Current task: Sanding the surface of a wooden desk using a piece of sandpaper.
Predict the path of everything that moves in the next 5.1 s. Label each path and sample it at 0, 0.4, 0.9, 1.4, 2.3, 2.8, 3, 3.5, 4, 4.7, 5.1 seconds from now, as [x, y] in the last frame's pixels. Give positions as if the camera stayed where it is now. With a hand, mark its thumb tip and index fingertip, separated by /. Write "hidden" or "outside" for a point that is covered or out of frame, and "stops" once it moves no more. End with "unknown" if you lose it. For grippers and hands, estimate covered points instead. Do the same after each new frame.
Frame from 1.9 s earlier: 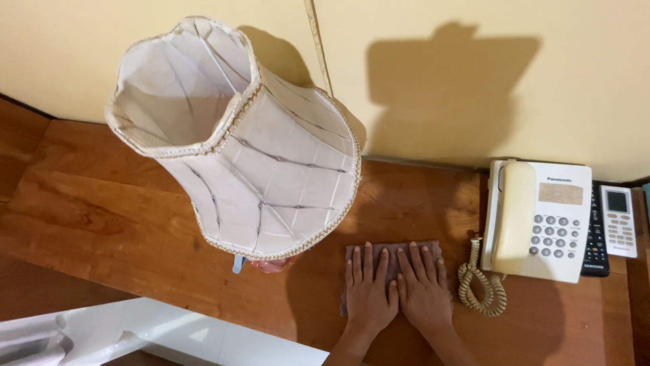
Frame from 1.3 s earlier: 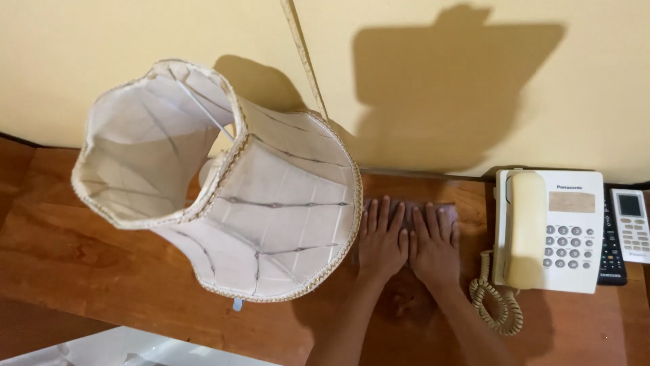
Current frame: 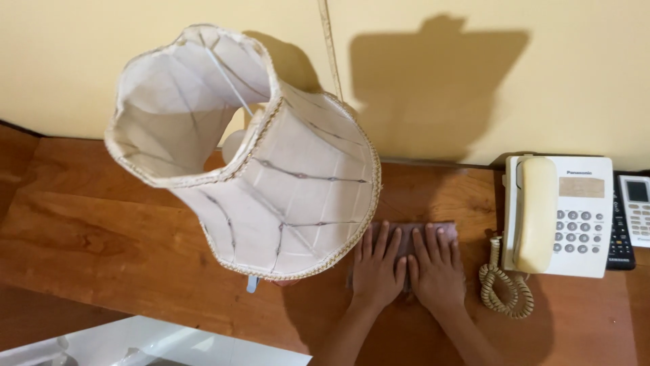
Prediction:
purplish-brown sandpaper sheet: [405, 259] [386, 281] [409, 215] [435, 210] [388, 274] [402, 209] [403, 197] [400, 198] [404, 266] [427, 221] [428, 202]
left hand: [403, 260]/[396, 230] [385, 284]/[374, 255] [401, 217]/[397, 183] [433, 214]/[434, 185] [385, 275]/[381, 248] [408, 200]/[395, 187] [407, 194]/[394, 181] [392, 192]/[391, 184] [403, 265]/[393, 237] [427, 216]/[428, 191] [428, 199]/[426, 176]
right hand: [411, 258]/[420, 230] [391, 281]/[396, 250] [411, 216]/[414, 189] [440, 211]/[455, 188] [393, 277]/[401, 246] [403, 213]/[407, 188] [404, 200]/[408, 176] [403, 203]/[403, 180] [410, 267]/[418, 240] [435, 218]/[443, 195] [435, 197]/[442, 176]

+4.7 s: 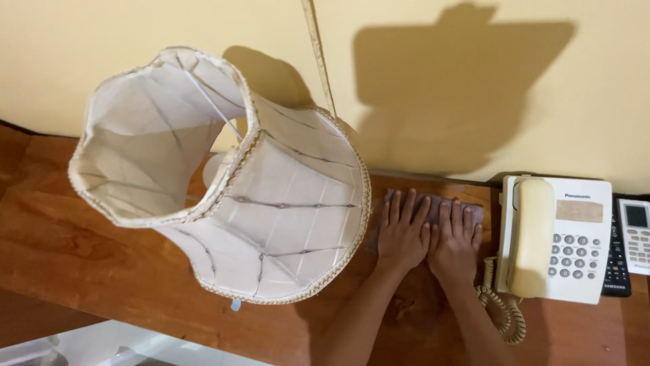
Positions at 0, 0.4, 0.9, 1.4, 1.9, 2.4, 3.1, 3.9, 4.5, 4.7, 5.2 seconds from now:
purplish-brown sandpaper sheet: [427, 229] [429, 209] [421, 219] [394, 278] [400, 245] [423, 207] [418, 265] [410, 253] [420, 207] [420, 206] [403, 248]
left hand: [427, 224]/[429, 199] [429, 206]/[427, 183] [421, 218]/[417, 192] [393, 278]/[386, 248] [394, 246]/[389, 215] [421, 206]/[419, 180] [417, 266]/[415, 238] [408, 252]/[407, 224] [417, 205]/[417, 180] [417, 204]/[416, 181] [401, 249]/[398, 219]
right hand: [435, 226]/[444, 203] [436, 205]/[444, 183] [427, 217]/[434, 192] [399, 280]/[403, 252] [400, 245]/[405, 218] [428, 209]/[435, 185] [422, 271]/[435, 245] [413, 254]/[424, 229] [423, 207]/[430, 185] [423, 207]/[429, 185] [407, 250]/[411, 225]

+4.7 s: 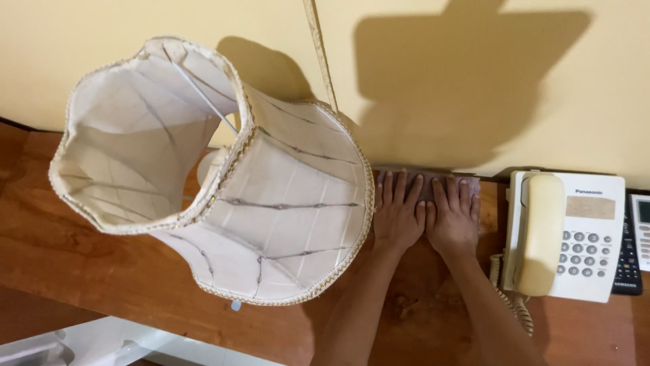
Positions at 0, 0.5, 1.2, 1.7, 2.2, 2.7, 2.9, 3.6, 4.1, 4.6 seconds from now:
purplish-brown sandpaper sheet: [426, 203] [408, 246] [392, 269] [427, 208] [440, 227] [428, 278] [427, 277] [432, 213] [434, 210] [410, 243]
left hand: [422, 201]/[422, 177] [406, 248]/[404, 216] [389, 268]/[378, 239] [424, 210]/[415, 182] [441, 229]/[439, 198] [429, 280]/[423, 247] [428, 279]/[425, 247] [433, 213]/[435, 188] [431, 207]/[420, 182] [409, 246]/[395, 214]
right hand: [429, 204]/[435, 181] [413, 248]/[417, 223] [397, 269]/[400, 241] [432, 211]/[432, 188] [447, 228]/[460, 205] [432, 282]/[446, 256] [431, 281]/[446, 255] [440, 213]/[450, 191] [437, 206]/[443, 182] [415, 243]/[417, 217]

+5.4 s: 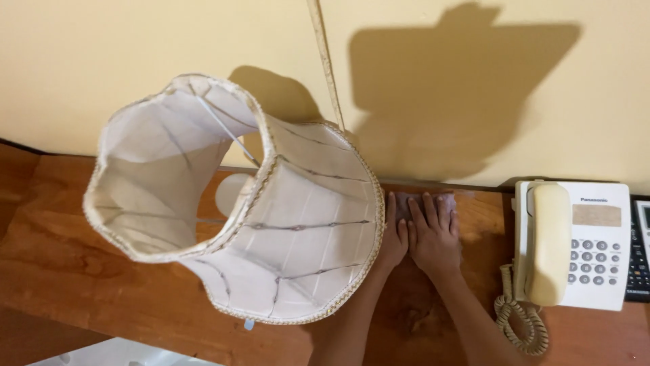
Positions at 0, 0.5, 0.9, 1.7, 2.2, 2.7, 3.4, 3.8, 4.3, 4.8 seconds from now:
purplish-brown sandpaper sheet: [408, 224] [438, 213] [442, 225] [415, 285] [399, 238] [425, 219] [440, 220] [441, 218] [432, 272] [404, 298]
left hand: [397, 217]/[385, 183] [436, 210]/[428, 183] [444, 225]/[443, 197] [412, 283]/[401, 253] [394, 223]/[385, 204] [422, 219]/[413, 193] [438, 215]/[430, 191] [440, 217]/[432, 190] [432, 274]/[425, 244] [402, 301]/[394, 269]
right hand: [410, 222]/[411, 198] [443, 211]/[454, 188] [451, 226]/[466, 204] [418, 286]/[430, 258] [401, 237]/[403, 212] [429, 222]/[437, 196] [446, 212]/[456, 190] [450, 214]/[461, 191] [438, 272]/[452, 245] [409, 299]/[419, 268]

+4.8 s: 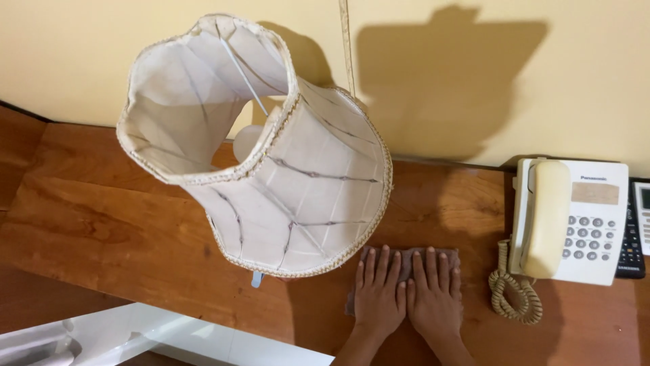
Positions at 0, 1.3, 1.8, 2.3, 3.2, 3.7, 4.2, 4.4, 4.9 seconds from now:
purplish-brown sandpaper sheet: [404, 283] [407, 207] [380, 264] [412, 274] [430, 205] [425, 204] [390, 237] [384, 258] [417, 272]
left hand: [403, 285]/[396, 254] [396, 220]/[391, 197] [381, 266]/[370, 239] [413, 276]/[404, 246] [430, 203]/[426, 180] [422, 202]/[416, 175] [388, 238]/[381, 212] [383, 260]/[370, 232] [418, 274]/[407, 244]
right hand: [409, 284]/[420, 254] [406, 208]/[412, 184] [385, 264]/[391, 235] [417, 276]/[424, 250] [436, 203]/[441, 181] [426, 206]/[431, 183] [392, 238]/[392, 213] [388, 259]/[392, 233] [421, 274]/[428, 247]

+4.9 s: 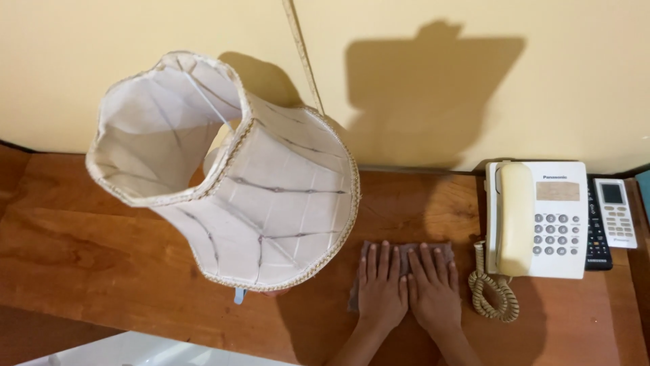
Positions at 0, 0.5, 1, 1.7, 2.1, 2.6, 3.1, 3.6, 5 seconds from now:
purplish-brown sandpaper sheet: [404, 278] [423, 222] [426, 207] [412, 236] [396, 267] [393, 239] [394, 211] [418, 209] [381, 284]
left hand: [405, 279]/[393, 250] [423, 218]/[423, 196] [426, 202]/[421, 179] [411, 230]/[398, 206] [390, 267]/[376, 239] [387, 241]/[378, 213] [386, 211]/[385, 185] [417, 205]/[411, 182] [377, 285]/[370, 256]
right hand: [409, 279]/[414, 251] [429, 219]/[436, 199] [432, 202]/[440, 182] [417, 231]/[421, 208] [398, 271]/[395, 245] [393, 241]/[387, 218] [393, 211]/[391, 191] [425, 209]/[425, 186] [382, 285]/[386, 256]

